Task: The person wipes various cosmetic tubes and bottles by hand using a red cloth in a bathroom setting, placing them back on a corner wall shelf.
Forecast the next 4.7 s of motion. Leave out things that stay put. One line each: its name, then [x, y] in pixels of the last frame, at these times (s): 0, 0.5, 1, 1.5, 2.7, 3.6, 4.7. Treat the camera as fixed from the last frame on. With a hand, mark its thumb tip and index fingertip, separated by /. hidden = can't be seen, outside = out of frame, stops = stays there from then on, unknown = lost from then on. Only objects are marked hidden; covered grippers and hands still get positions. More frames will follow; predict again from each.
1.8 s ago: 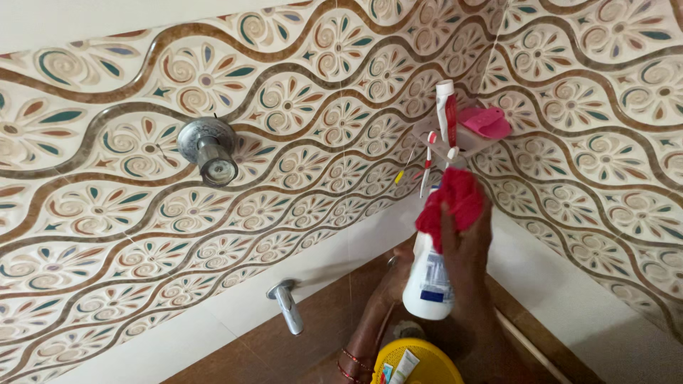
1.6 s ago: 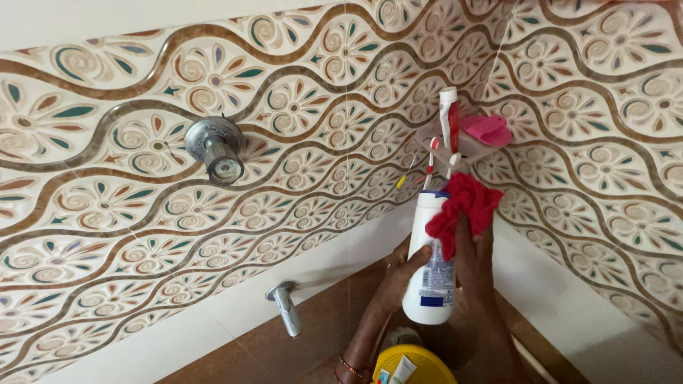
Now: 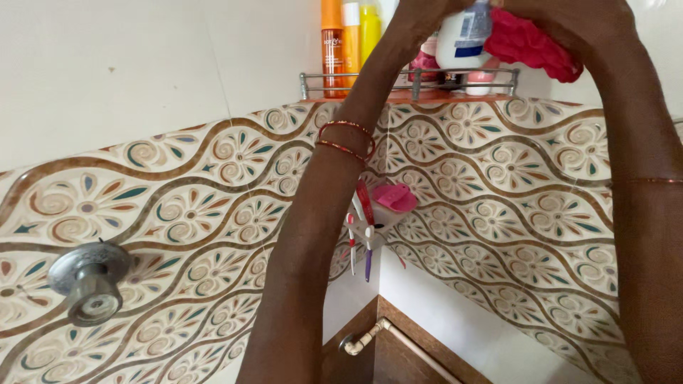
red cloth: [530, 45] [503, 56] [491, 75] [454, 65] [406, 93] [410, 101] [414, 89]
white lotion bottle with blue cap: hidden [466, 41] [455, 48] [419, 25] [378, 61] [379, 62] [383, 54]
right hand: [502, 12]/outside [478, 43]/[514, 36] [463, 65]/[490, 55] [433, 60]/[461, 52] [383, 93]/[391, 85] [387, 98]/[397, 91] [394, 87]/[407, 80]

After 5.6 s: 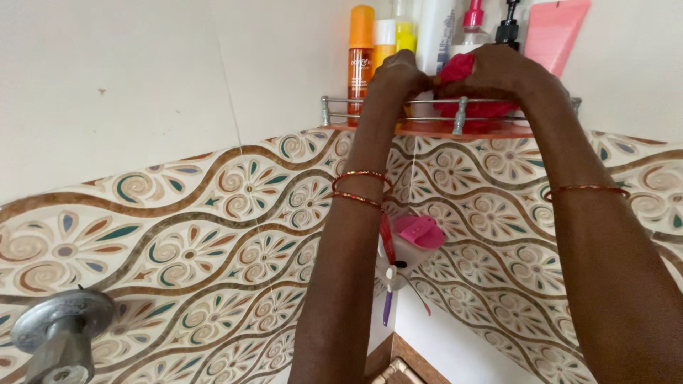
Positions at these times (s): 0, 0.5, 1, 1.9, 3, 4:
red cloth: [467, 91] [467, 91] [473, 86] [484, 90] [464, 108] [465, 111]
white lotion bottle with blue cap: [432, 48] [435, 46] [435, 44] [427, 40] [429, 59] [423, 62]
left hand: [434, 76]/[410, 66] [432, 79]/[407, 72] [431, 75]/[404, 65] [412, 76]/[395, 76] [427, 101]/[408, 93] [412, 92]/[402, 85]
right hand: [440, 97]/[459, 86] [441, 96]/[467, 84] [451, 85]/[471, 70] [476, 86]/[480, 83] [454, 101]/[455, 103] [453, 105]/[455, 103]

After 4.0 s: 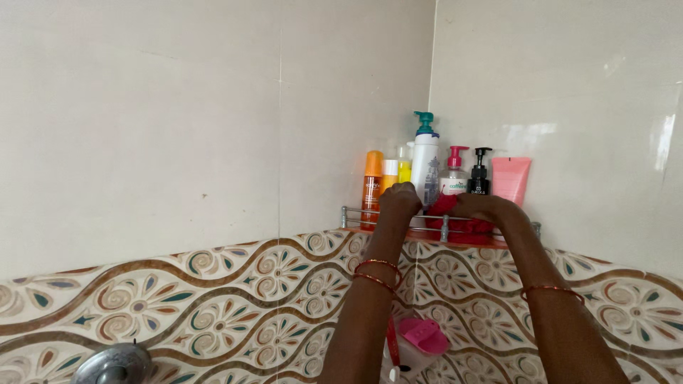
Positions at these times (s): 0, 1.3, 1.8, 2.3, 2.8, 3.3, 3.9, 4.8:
red cloth: [459, 219] [490, 335] outside outside outside outside outside outside
white lotion bottle with blue cap: [425, 179] [430, 203] hidden hidden hidden hidden hidden hidden
left hand: [416, 199]/[408, 193] [450, 335]/[463, 305] outside outside outside outside outside outside
right hand: [449, 213]/[451, 211] [499, 338]/[488, 309] outside outside outside outside outside outside

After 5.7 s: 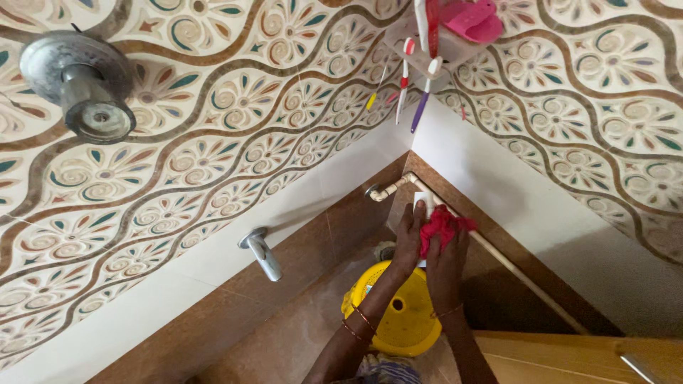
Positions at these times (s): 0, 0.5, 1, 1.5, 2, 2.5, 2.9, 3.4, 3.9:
red cloth: [443, 229] [433, 225] [412, 195] [423, 177] [431, 185] [414, 205] [410, 202] [413, 205] [418, 211]
white tube with green band: [422, 222] [421, 200] [410, 214] [410, 211] [416, 179] [418, 179] [411, 180] [408, 179] [415, 177]
left hand: [422, 204]/[422, 205] [418, 191]/[419, 193] [394, 187]/[407, 176] [397, 180]/[420, 176] [403, 186]/[424, 178] [397, 188]/[416, 181] [397, 186]/[418, 175] [390, 176]/[425, 161] [381, 168]/[432, 159]
right hand: [440, 233]/[451, 215] [427, 219]/[436, 207] [431, 185]/[430, 170] [403, 198]/[418, 172] [414, 208]/[410, 178] [402, 221]/[400, 188] [393, 218]/[393, 188] [398, 217]/[399, 187] [404, 221]/[402, 194]

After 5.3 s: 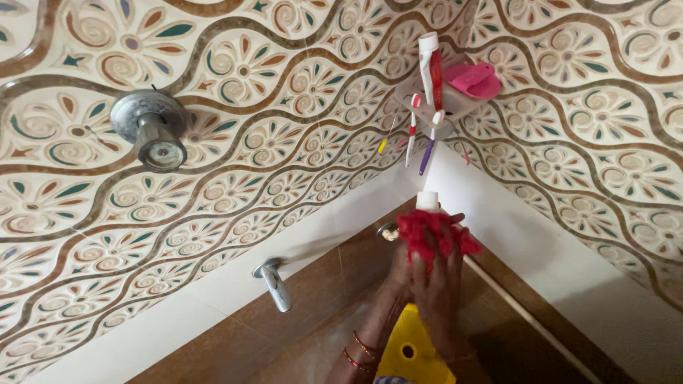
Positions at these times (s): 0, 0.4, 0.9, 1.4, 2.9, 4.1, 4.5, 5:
red cloth: [435, 236] [428, 237] [442, 244] [442, 268] [464, 322] [459, 284] [468, 300] [468, 308]
white tube with green band: [425, 226] [420, 222] [435, 215] [433, 244] [432, 293] [422, 314] [441, 289] [422, 288]
left hand: [415, 229]/[443, 221] [396, 221]/[432, 206] [406, 206]/[454, 200] [413, 227]/[445, 228] [405, 282]/[432, 281] [404, 283]/[433, 308] [430, 311]/[433, 292] [401, 255]/[424, 268]
right hand: [423, 245]/[438, 222] [410, 246]/[420, 220] [427, 251]/[439, 226] [424, 272]/[425, 248] [462, 307]/[463, 300] [461, 264]/[456, 259] [470, 283]/[463, 278] [464, 293]/[455, 287]

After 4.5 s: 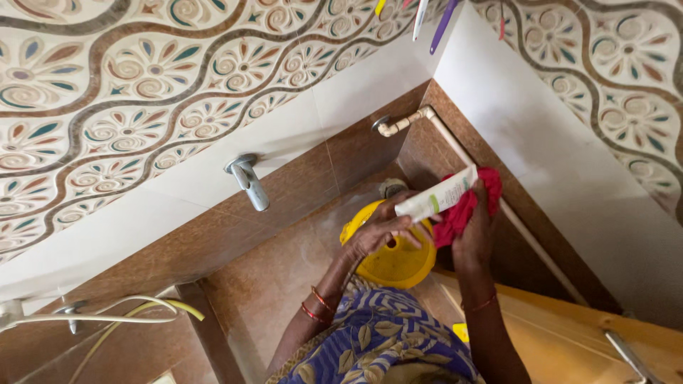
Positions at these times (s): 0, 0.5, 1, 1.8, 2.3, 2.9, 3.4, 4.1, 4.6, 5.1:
red cloth: [467, 208] [465, 221] [454, 170] [426, 200] [432, 210] [470, 180] [467, 173] [422, 215] [427, 208] [423, 218]
white tube with green band: [438, 195] [416, 191] [432, 220] [419, 200] [417, 207] [427, 215] [428, 212] [411, 186] stops
left hand: [418, 224]/[427, 199] [395, 152]/[423, 167] [436, 179]/[451, 177] [413, 161]/[430, 179] [410, 167]/[430, 173] [413, 164]/[451, 175] [414, 159]/[452, 170] [392, 147]/[426, 163] [401, 152]/[424, 163] [403, 149]/[426, 155]
right hand: [475, 190]/[468, 182] [464, 205]/[455, 194] [433, 191]/[449, 174] [408, 212]/[411, 191] [409, 222]/[419, 201] [439, 194]/[452, 174] [439, 190]/[450, 166] [411, 221]/[420, 198] [411, 210]/[409, 189] [409, 214]/[408, 195]

